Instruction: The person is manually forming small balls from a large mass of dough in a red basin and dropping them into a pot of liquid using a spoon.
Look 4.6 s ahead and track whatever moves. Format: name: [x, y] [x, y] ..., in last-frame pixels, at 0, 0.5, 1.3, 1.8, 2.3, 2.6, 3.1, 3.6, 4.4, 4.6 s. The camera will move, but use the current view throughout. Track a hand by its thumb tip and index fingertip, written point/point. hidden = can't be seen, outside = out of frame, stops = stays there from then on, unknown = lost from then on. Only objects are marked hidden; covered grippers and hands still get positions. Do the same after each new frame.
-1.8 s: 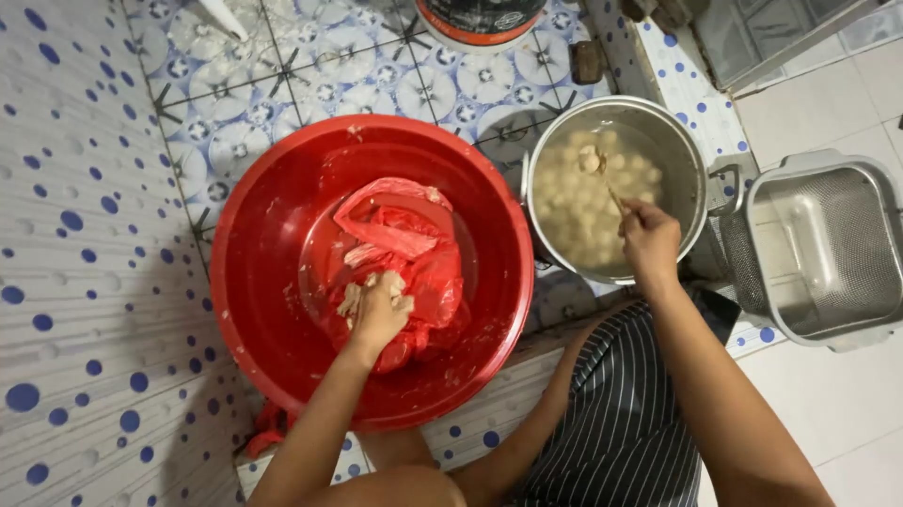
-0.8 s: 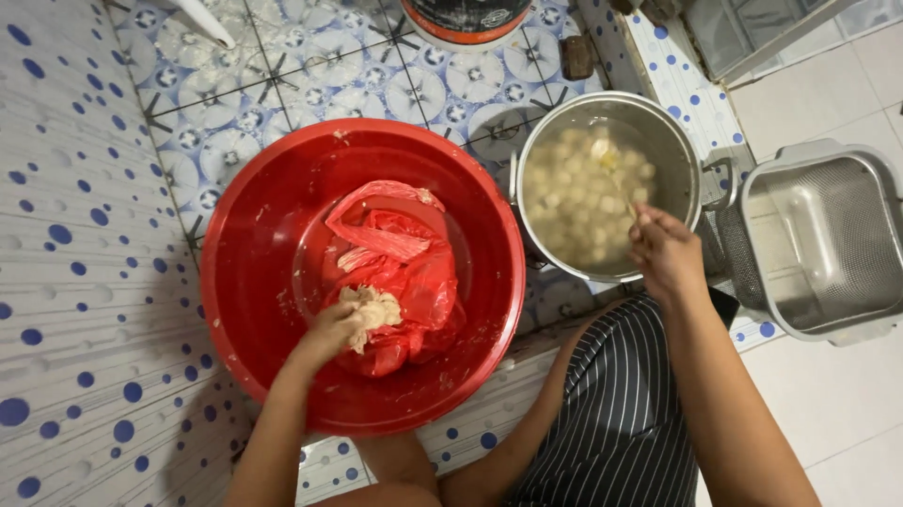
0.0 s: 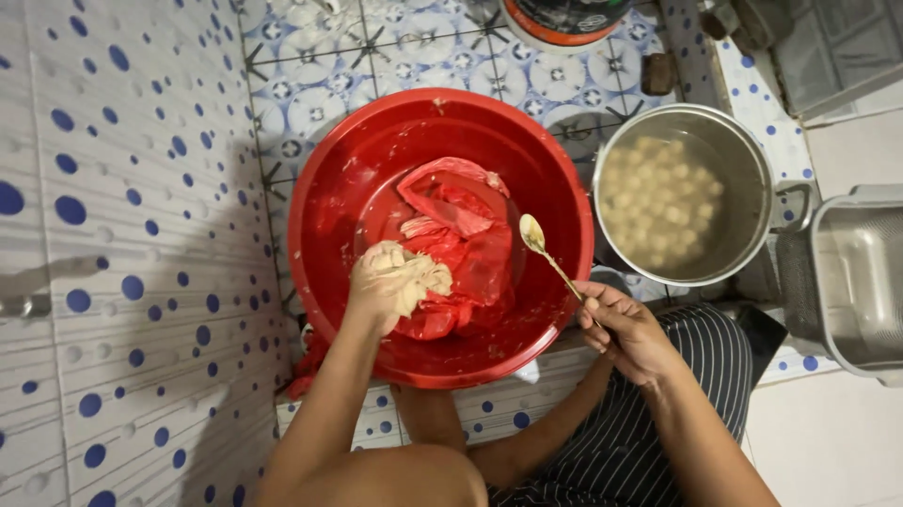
gold metal spoon: [553, 262] [536, 263] [536, 263] [535, 263] [520, 254] [498, 263] [490, 259] [453, 265] [476, 292] [567, 242]
lump of beige dough: [409, 276] [411, 279] [416, 282] [419, 287] [420, 281] [422, 290] [424, 282] [428, 293] [420, 274] [425, 283]
small dough ball: hidden hidden hidden hidden hidden hidden hidden [419, 270] [442, 274] [544, 216]
left hand: [409, 261]/[398, 263] [398, 233]/[409, 259] [429, 253]/[429, 264] [442, 281]/[430, 272] [453, 273]/[442, 249] [445, 266]/[429, 275] [458, 275]/[447, 253] [458, 269]/[438, 279] [436, 288]/[436, 275] [434, 274]/[425, 280]
right hand: [591, 300]/[575, 282] [573, 298]/[558, 280] [573, 298]/[558, 280] [572, 299]/[558, 281] [562, 294]/[550, 279] [537, 300]/[525, 286] [540, 297]/[524, 283] [514, 296]/[495, 288] [520, 311]/[512, 305] [599, 272]/[594, 264]

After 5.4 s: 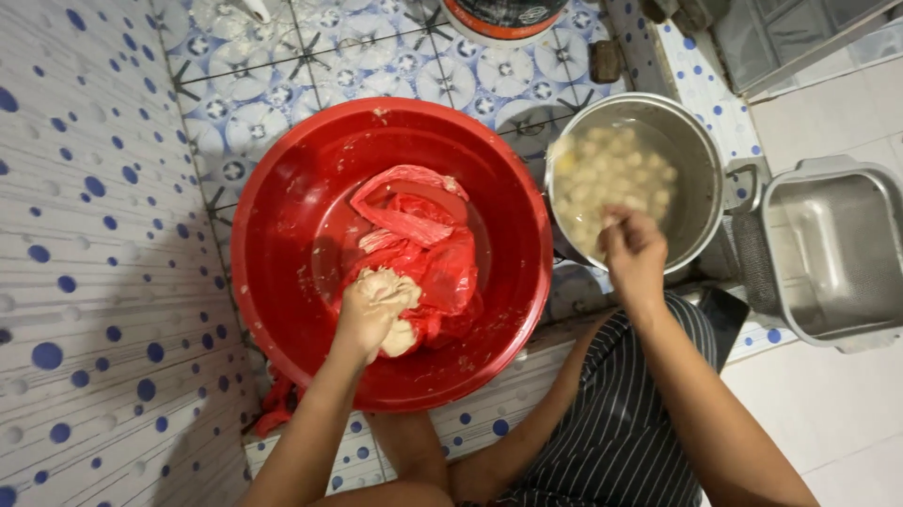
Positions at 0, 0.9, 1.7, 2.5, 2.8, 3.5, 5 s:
gold metal spoon: [583, 186] [457, 311] [510, 280] [508, 278] [505, 279] [499, 278] [421, 313]
lump of beige dough: [389, 304] [367, 289] [379, 303] [382, 303] [387, 310] [376, 301] [387, 306]
left hand: [422, 297]/[406, 298] [386, 271]/[382, 261] [398, 285]/[401, 279] [403, 283]/[401, 283] [411, 289]/[403, 288] [400, 299]/[393, 271] [413, 304]/[402, 292]
right hand: [610, 223]/[603, 211] [504, 334]/[491, 330] [552, 308]/[542, 309] [549, 306]/[539, 307] [548, 307]/[541, 310] [541, 306]/[532, 311] [465, 342]/[454, 333]

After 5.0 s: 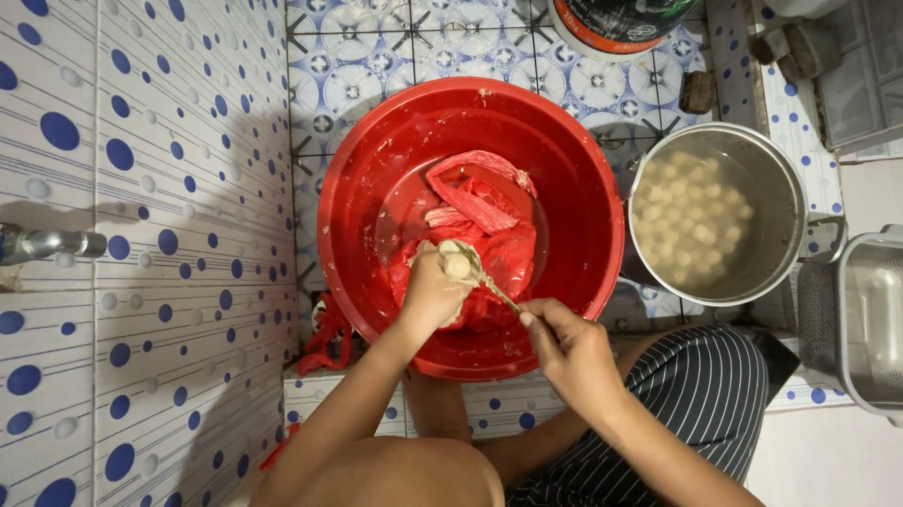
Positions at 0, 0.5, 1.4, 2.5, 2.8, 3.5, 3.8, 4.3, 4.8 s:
gold metal spoon: [491, 286] [593, 263] [615, 265] hidden hidden hidden [808, 83] [589, 242] [565, 239]
lump of beige dough: [447, 277] [442, 273] [458, 278] hidden hidden [450, 285] [456, 280] [452, 271] [445, 259]
small dough ball: [456, 263] [574, 233] hidden hidden hidden hidden hidden hidden hidden
left hand: [473, 280]/[465, 267] [443, 263]/[428, 270] [477, 266]/[469, 258] unknown
right hand: [529, 322]/[519, 312] [624, 300]/[614, 295] [650, 315]/[637, 294] [514, 166]/[521, 142] unknown

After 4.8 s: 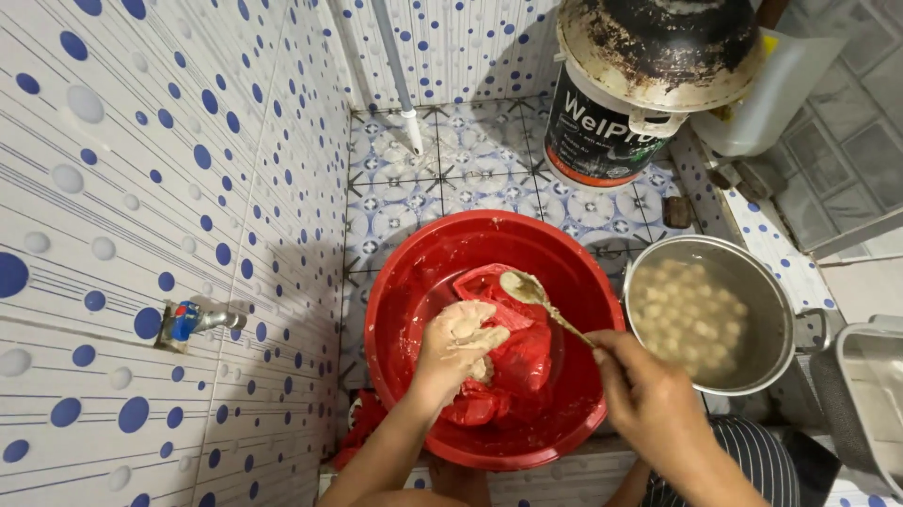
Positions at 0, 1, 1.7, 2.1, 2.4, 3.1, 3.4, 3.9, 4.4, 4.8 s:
gold metal spoon: [553, 313] [500, 356] [681, 342] [616, 348] [522, 399] [483, 385] [491, 382] [547, 353] stops
lump of beige dough: [467, 339] [472, 353] [474, 362] [482, 362] [484, 358] [451, 352] [455, 355] [463, 356] stops
left hand: [488, 345]/[483, 310] [475, 359]/[482, 349] [471, 375]/[478, 367] [493, 373]/[488, 361] [498, 372]/[501, 345] [431, 317]/[449, 324] [434, 329]/[455, 336] [488, 352]/[477, 341] [481, 348]/[486, 344] [495, 367]/[482, 364]
right hand: [603, 362]/[591, 339] [540, 389]/[527, 385] [707, 377]/[701, 366] [650, 383]/[638, 373] [563, 418]/[550, 418] [540, 423]/[520, 396] [538, 424]/[519, 387] [579, 387]/[567, 371] [583, 382]/[573, 369] [582, 380]/[572, 370]

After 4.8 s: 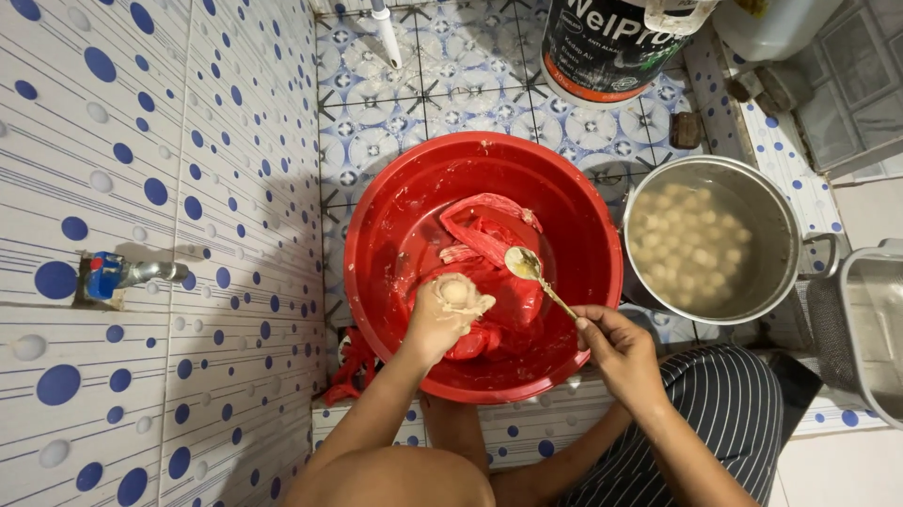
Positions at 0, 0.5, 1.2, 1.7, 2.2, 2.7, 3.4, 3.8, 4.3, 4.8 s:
gold metal spoon: [547, 289] [546, 288] [545, 287] [506, 287] [488, 303] [514, 313] [746, 216] [736, 237] [726, 251] [699, 264]
small dough ball: hidden hidden hidden [460, 288] [456, 289] [487, 289] hidden hidden hidden hidden
left hand: [487, 307]/[474, 305] [490, 285]/[483, 281] [481, 285]/[474, 288] [492, 303]/[478, 290] [481, 307]/[473, 288] [458, 296]/[460, 292] [454, 324]/[448, 328] [449, 316]/[450, 305] [441, 314]/[441, 289] [463, 319]/[467, 313]
right hand: [580, 321]/[570, 311] [581, 322]/[570, 312] [577, 321]/[566, 309] [555, 332]/[543, 309] [532, 339]/[518, 322] [552, 337]/[542, 332] [756, 249]/[753, 237] [750, 260]/[742, 255] [739, 289]/[734, 273] [715, 306]/[713, 292]

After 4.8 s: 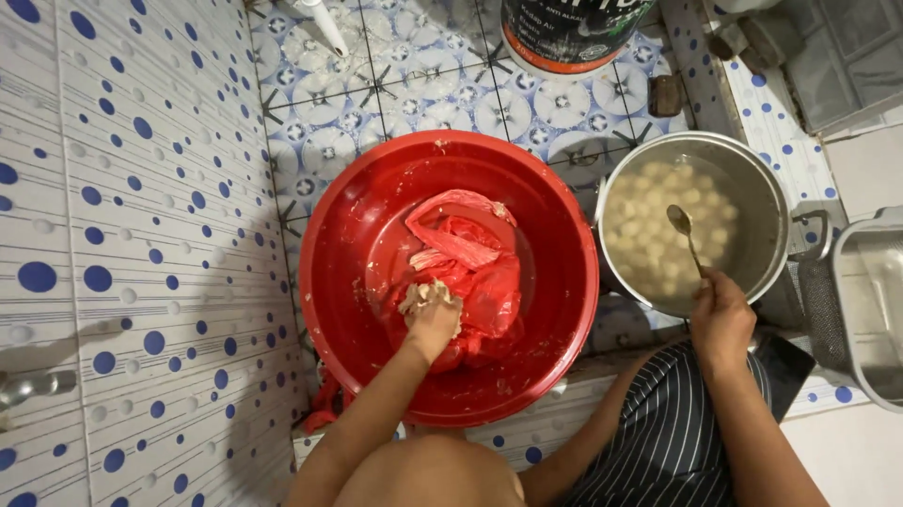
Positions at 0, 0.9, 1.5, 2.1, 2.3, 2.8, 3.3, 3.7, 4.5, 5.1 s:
gold metal spoon: [690, 242] [514, 310] hidden hidden hidden hidden hidden [437, 314] [518, 293] [836, 373]
lump of beige dough: [429, 300] [430, 302] [420, 307] [426, 310] [423, 304] [428, 299] [400, 293] [387, 301] [401, 298] [424, 305]
left hand: [446, 315]/[450, 308] [444, 290]/[440, 287] [431, 318]/[433, 297] [429, 329]/[444, 302] [427, 318]/[437, 289] [443, 305]/[441, 278] [393, 272]/[400, 279] [402, 291]/[387, 278] [424, 288]/[410, 274] [430, 292]/[436, 283]
right hand: [708, 288]/[706, 272] [552, 343]/[530, 323] [517, 331]/[513, 346] [527, 338]/[521, 350] [529, 337]/[525, 342] [527, 335]/[526, 343] [539, 333]/[536, 340] [466, 326]/[464, 325] [557, 322]/[548, 307] [821, 416]/[830, 410]

